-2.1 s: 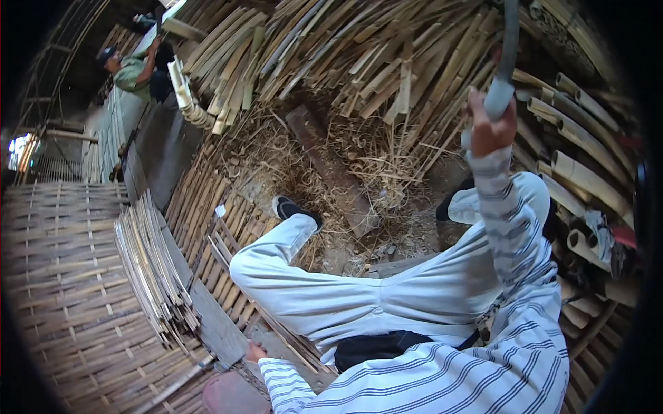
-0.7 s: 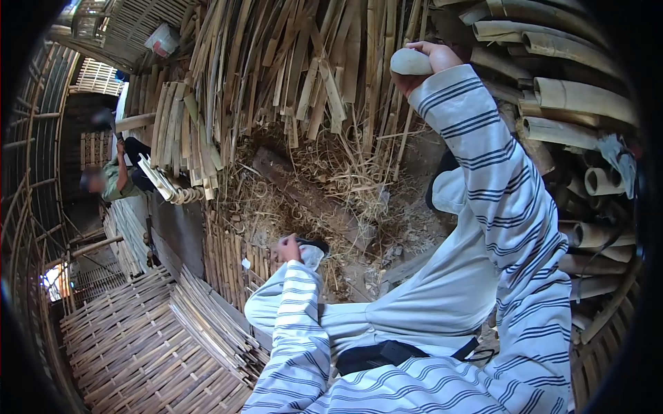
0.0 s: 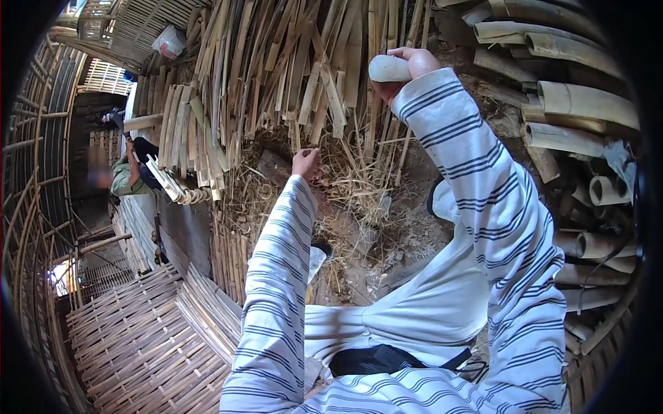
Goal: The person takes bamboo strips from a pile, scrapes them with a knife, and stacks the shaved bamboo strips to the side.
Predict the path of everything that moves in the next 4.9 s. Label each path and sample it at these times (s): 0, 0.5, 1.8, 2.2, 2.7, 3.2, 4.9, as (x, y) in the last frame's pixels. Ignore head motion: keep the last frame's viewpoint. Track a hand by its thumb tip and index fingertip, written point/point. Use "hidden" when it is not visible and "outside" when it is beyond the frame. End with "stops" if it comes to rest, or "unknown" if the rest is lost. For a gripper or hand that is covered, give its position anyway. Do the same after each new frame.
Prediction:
long knife with pale handle: (388, 68) (398, 61) (365, 70) (348, 68) (358, 74) (360, 67) (382, 72)
left hand: (317, 150)/(317, 153) (294, 128)/(283, 133) (264, 129)/(264, 126) (258, 128)/(260, 125) (254, 121)/(254, 118) (267, 128)/(263, 123) unknown
right hand: (392, 51)/(388, 55) (395, 41)/(393, 47) (360, 53)/(363, 56) (348, 58)/(351, 61) (353, 61)/(356, 65) (353, 58)/(357, 63) (375, 73)/(370, 65)

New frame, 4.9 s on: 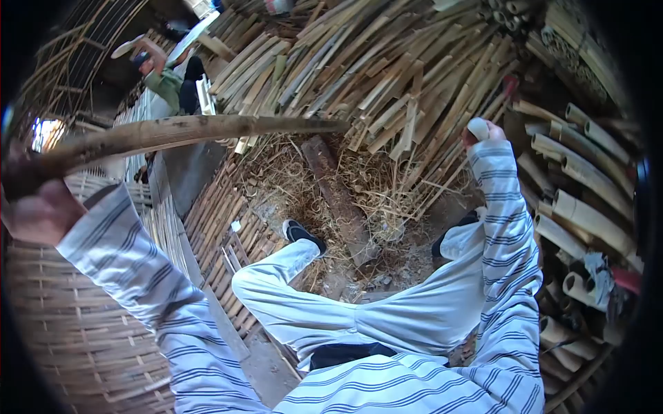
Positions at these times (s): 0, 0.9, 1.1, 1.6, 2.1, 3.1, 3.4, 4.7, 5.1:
long knife with pale handle: (479, 128) (464, 142) (459, 145) (423, 117) (447, 141) (465, 207) (468, 214) (460, 219) (460, 219)
long flat bamboo strip: (171, 131) (182, 205) (176, 216) (171, 208) (186, 206) (218, 181) (225, 173) (175, 191) (174, 196)
right hand: (474, 126)/(474, 120) (466, 132)/(462, 132) (456, 131)/(455, 134) (410, 141)/(414, 145) (437, 167)/(445, 170) (466, 218)/(472, 214) (472, 218)/(479, 220) (515, 171)/(502, 146) (409, 251)/(403, 241)

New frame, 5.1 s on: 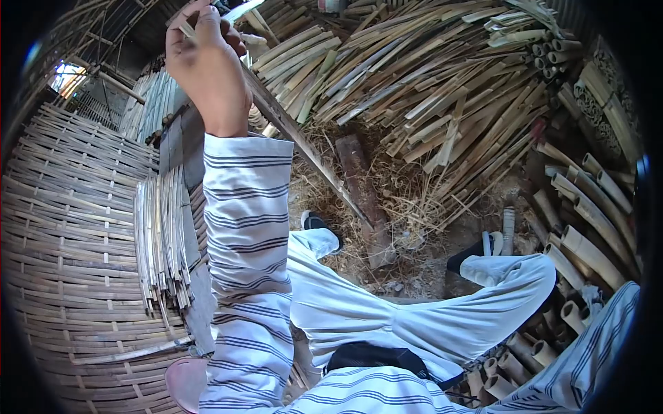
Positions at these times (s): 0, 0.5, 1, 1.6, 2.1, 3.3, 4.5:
long knife with pale handle: (486, 237) (486, 237) (486, 237) (486, 237) (486, 237) (486, 237) (537, 172)
long flat bamboo strip: (285, 124) (279, 129) (281, 137) (289, 126) (290, 122) (291, 142) (277, 132)
left hand: (217, 9)/(216, 5) (196, 19)/(194, 14) (196, 27)/(196, 21) (206, 21)/(208, 17) (206, 18)/(207, 13) (192, 36)/(195, 32) (195, 33)/(195, 25)
right hand: (461, 247)/(454, 238) (459, 252)/(454, 243) (467, 244)/(465, 234) (479, 241)/(478, 231) (490, 238)/(490, 228) (500, 200)/(508, 199) (509, 204)/(515, 201)

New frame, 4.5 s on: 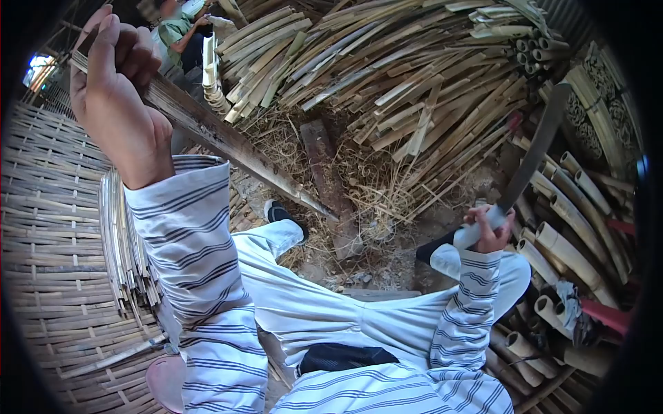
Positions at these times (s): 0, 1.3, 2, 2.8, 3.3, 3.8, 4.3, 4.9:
long knife with pale handle: (521, 176) (408, 222) (425, 202) hidden hidden hidden hidden hidden
long flat bamboo strip: (218, 138) (241, 122) (207, 120) hidden hidden hidden hidden (180, 191)
left hand: (115, 23)/(120, 13) (97, 9)/outside (80, 35)/(103, 38) (135, 15)/(164, 9) (165, 6)/outside (136, 24)/(157, 11) (115, 41)/(139, 27) (56, 111)/(81, 94)
right hand: (488, 206)/(494, 203) (399, 233)/(390, 236) (408, 224)/(409, 224) (239, 101)/(243, 116) (129, 35)/(125, 45) (151, 136)/(158, 146) (253, 173)/(259, 172) (463, 184)/(460, 178)

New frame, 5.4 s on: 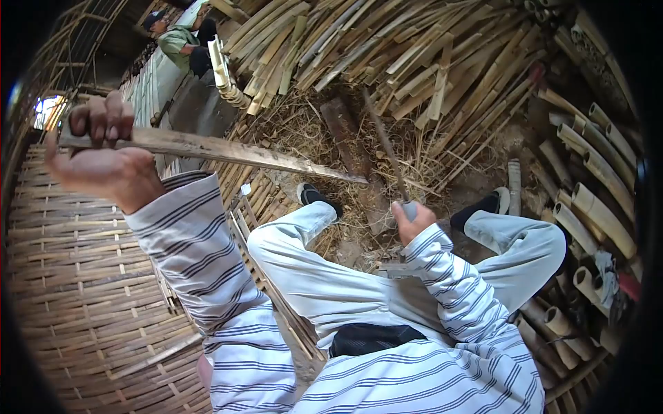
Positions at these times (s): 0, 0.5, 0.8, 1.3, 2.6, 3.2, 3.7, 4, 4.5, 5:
long knife with pale handle: (391, 155) (304, 168) (280, 164) (296, 174) (352, 188) (362, 188) (347, 188) (314, 184) (341, 184) (353, 187)
long flat bamboo strip: (218, 150) (226, 153) (216, 156) (215, 164) (250, 188) (245, 187) (262, 183) (258, 186) stops
left hand: (58, 123)/(81, 132) (65, 132)/(81, 143) (60, 136)/(82, 149) (58, 157)/(78, 160) (83, 195)/(88, 208) (69, 201)/(79, 202) (101, 194)/(96, 196) (81, 194)/(89, 204) (100, 191)/(92, 201) (105, 185)/(89, 199)
right hand: (395, 204)/(403, 212) (337, 213)/(348, 220) (322, 211)/(334, 221) (331, 213)/(340, 221) (359, 213)/(367, 226) (365, 213)/(369, 228) (360, 213)/(366, 225) (339, 216)/(346, 228) (354, 212)/(363, 222) (365, 212)/(370, 226)

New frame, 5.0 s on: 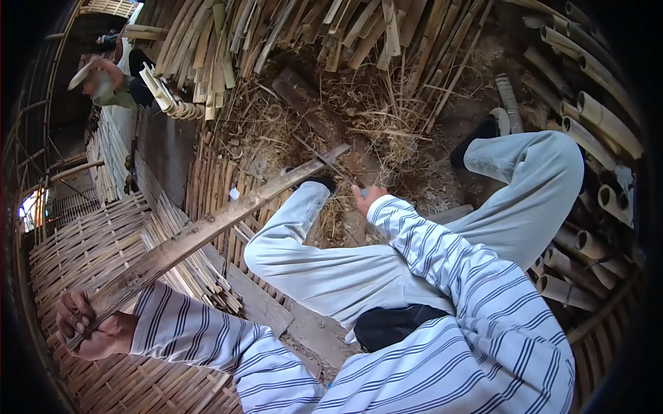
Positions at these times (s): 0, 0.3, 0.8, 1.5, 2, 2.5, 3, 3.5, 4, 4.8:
long knife with pale handle: (329, 165) (271, 187) (305, 175) (355, 159) (363, 175) (360, 161) (328, 126) (260, 191) (246, 209) (308, 181)
long flat bamboo strip: (207, 230) (214, 221) (212, 219) (185, 220) (197, 214) (161, 234) (139, 273) (135, 284) (142, 270) (149, 291)
left hand: (78, 319)/(78, 329) (68, 316)/(74, 318) (60, 311)/(66, 313) (53, 299)/(59, 300) (65, 294)/(68, 292) (53, 292)/(64, 297) (31, 317)/(46, 316) unknown
right hand: (351, 188)/(363, 200) (319, 213)/(336, 216) (332, 200)/(344, 203) (362, 185)/(373, 195) (367, 191)/(380, 198) (365, 181)/(386, 187) (342, 183)/(359, 185) (311, 232)/(328, 236) (310, 255)/(331, 256) (337, 223)/(353, 230)

